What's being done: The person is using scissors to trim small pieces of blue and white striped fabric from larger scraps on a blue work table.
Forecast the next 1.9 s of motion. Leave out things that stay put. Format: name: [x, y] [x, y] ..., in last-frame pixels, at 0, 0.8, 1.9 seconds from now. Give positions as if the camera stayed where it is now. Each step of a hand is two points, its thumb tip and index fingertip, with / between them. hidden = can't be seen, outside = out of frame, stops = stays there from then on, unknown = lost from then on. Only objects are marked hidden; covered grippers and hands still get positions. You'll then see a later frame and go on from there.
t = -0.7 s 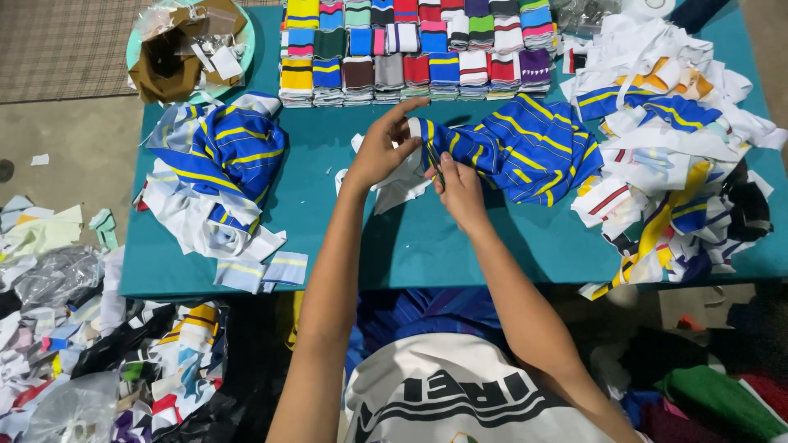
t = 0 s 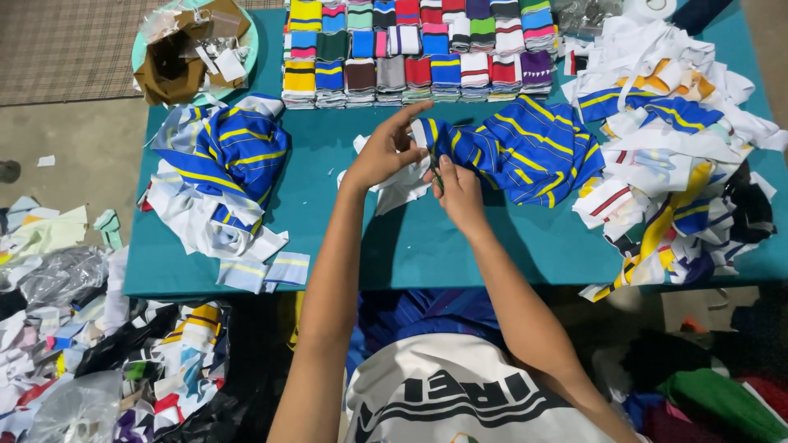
left hand: [424, 152]/[430, 96] [434, 157]/[434, 96] [438, 170]/[439, 98]

